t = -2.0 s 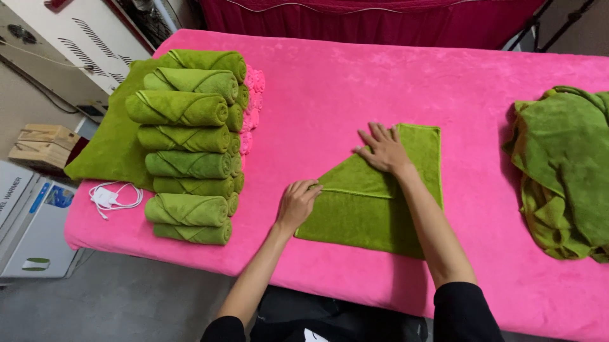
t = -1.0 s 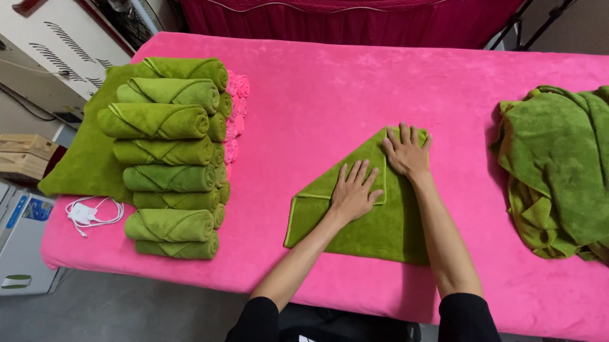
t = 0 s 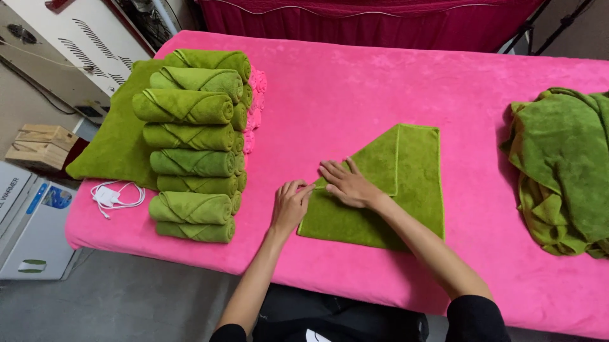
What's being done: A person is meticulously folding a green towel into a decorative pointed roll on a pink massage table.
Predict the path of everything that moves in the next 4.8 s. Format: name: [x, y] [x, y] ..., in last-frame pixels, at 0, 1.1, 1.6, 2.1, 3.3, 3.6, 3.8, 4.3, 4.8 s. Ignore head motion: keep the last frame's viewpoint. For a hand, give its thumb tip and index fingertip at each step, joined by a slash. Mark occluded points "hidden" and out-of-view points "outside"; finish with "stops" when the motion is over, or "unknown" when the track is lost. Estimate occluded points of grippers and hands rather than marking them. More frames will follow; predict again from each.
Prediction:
green towel: [383, 195] [382, 200] [377, 201] [379, 199] [375, 193] [373, 193] [370, 193] [358, 187] [355, 187]
left hand: [309, 192]/[314, 188] [310, 196]/[310, 191] [423, 278]/[428, 252] [424, 245]/[428, 233] [423, 168]/[424, 154] [398, 189]/[400, 174] [379, 210]/[379, 192] [359, 269]/[354, 235] [350, 271]/[350, 249]
right hand: [323, 186]/[317, 168] [451, 135]/[458, 126] [443, 203]/[447, 196] [472, 254]/[450, 236] [435, 213]/[472, 197] [430, 210]/[468, 194] [418, 202]/[458, 189] [393, 172]/[425, 158] [366, 155]/[387, 138]

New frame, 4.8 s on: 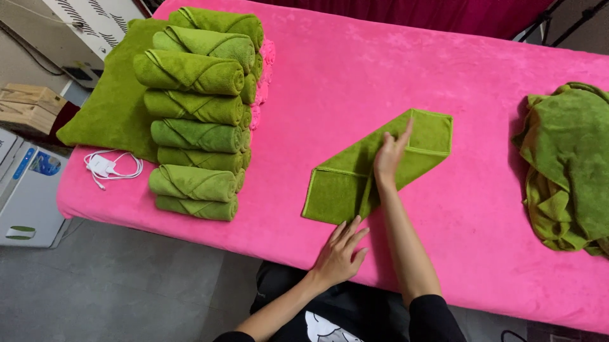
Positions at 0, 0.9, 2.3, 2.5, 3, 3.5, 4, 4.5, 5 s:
left hand: [366, 249]/[367, 228] [368, 139]/[365, 130] [366, 140]/[364, 135] [363, 148]/[361, 143] [364, 226]/[358, 201] [351, 222]/[355, 207] [374, 225]/[379, 214] [400, 188]/[396, 166] [387, 166]/[377, 141]
right hand: [388, 134]/[411, 118] [426, 126]/[425, 119] [387, 154]/[397, 136] [369, 167]/[376, 149] [363, 173]/[376, 147] [360, 180]/[377, 148] [363, 180]/[378, 148] [407, 161]/[418, 146] [399, 166]/[406, 151]

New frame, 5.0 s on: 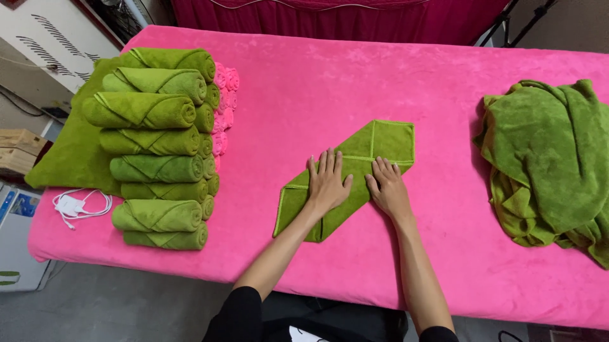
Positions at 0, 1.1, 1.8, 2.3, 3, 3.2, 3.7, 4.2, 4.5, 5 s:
green towel: [346, 181] [344, 179] [344, 181] [340, 184] [320, 185] [332, 188] [346, 177] [353, 171] stops
left hand: [352, 177]/[341, 153] [332, 239]/[335, 217] [318, 241]/[325, 231] [305, 232]/[313, 224] [340, 106]/[340, 104] [363, 116]/[362, 118] [362, 130]/[363, 116] [334, 219]/[328, 203] [332, 222]/[333, 207] [354, 248]/[356, 227]
right hand: [365, 175]/[371, 160] [366, 213]/[355, 184] [372, 193]/[362, 177] [363, 193]/[362, 187] [342, 178]/[342, 181] [351, 175]/[352, 178] [369, 168]/[367, 173] [368, 183]/[393, 164] [382, 201]/[388, 189] [382, 204]/[385, 189]

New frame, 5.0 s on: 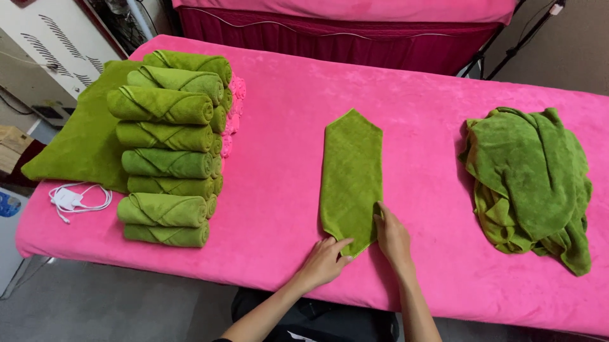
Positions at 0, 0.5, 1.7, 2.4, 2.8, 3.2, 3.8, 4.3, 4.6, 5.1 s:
green towel: [351, 182] [354, 186] [353, 187] [349, 189] [346, 194] [343, 195] [349, 190] stops
left hand: [351, 257]/[352, 237] [320, 201]/[325, 199] [351, 156]/[350, 138] [343, 135]/[330, 121] [354, 117]/[353, 112] [350, 116]/[348, 109] [331, 157]/[327, 138] [333, 159]/[328, 139] [332, 159]/[329, 138] [344, 150]/[343, 135]
right hand: [377, 217]/[379, 202] [371, 192]/[375, 183] [357, 144]/[365, 135] [357, 144]/[376, 133] [354, 150]/[360, 138] [351, 150]/[365, 136] [336, 138]/[345, 127] [331, 107]/[347, 96] [331, 105]/[345, 99] [353, 136]/[360, 117]

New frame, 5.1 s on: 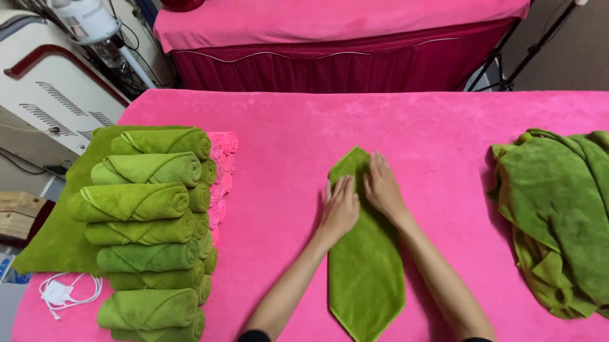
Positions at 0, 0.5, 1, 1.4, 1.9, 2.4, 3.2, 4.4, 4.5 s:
left hand: [356, 196]/[353, 177] [350, 177]/[339, 161] [341, 173]/[333, 158] [335, 174]/[327, 155] [341, 173]/[337, 156] [357, 175]/[355, 162] [346, 209]/[342, 195] [360, 222]/[356, 202] [364, 218]/[359, 199]
right hand: [364, 176]/[371, 154] [368, 181]/[380, 164] [368, 177]/[376, 158] [337, 143]/[354, 127] [338, 142]/[352, 131] [394, 196]/[399, 179] [344, 150]/[355, 137] [366, 203]/[374, 187] [366, 200]/[375, 185]

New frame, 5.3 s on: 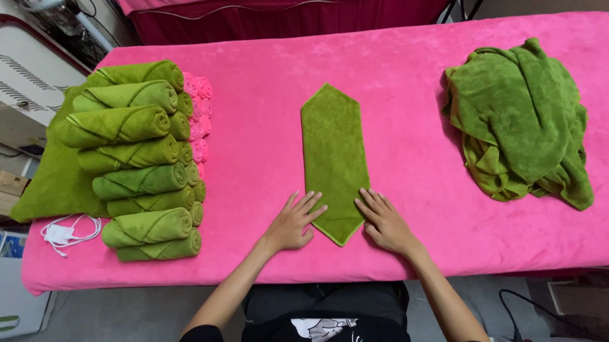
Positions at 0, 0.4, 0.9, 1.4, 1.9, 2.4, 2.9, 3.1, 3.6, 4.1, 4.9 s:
green towel: [335, 163] [335, 162] [334, 160] [334, 159] [334, 158] [333, 154] [334, 153] [332, 152] [333, 151] [333, 146] [332, 145]
left hand: [311, 229]/[329, 206] [322, 230]/[336, 214] [332, 234]/[336, 230] [333, 226]/[337, 217] [337, 229]/[340, 220] [334, 216]/[336, 204] [327, 217]/[335, 207] [328, 212]/[334, 202] [324, 215]/[333, 209] [325, 204]/[330, 197] [318, 192]/[323, 191]
right hand: [365, 224]/[354, 200] [359, 226]/[351, 211] [347, 233]/[349, 228] [353, 226]/[348, 221] [348, 232]/[344, 225] [347, 219]/[343, 217] [344, 219]/[341, 210] [349, 212]/[343, 209] [348, 217]/[339, 207] [352, 207]/[339, 194] [354, 195]/[345, 195]

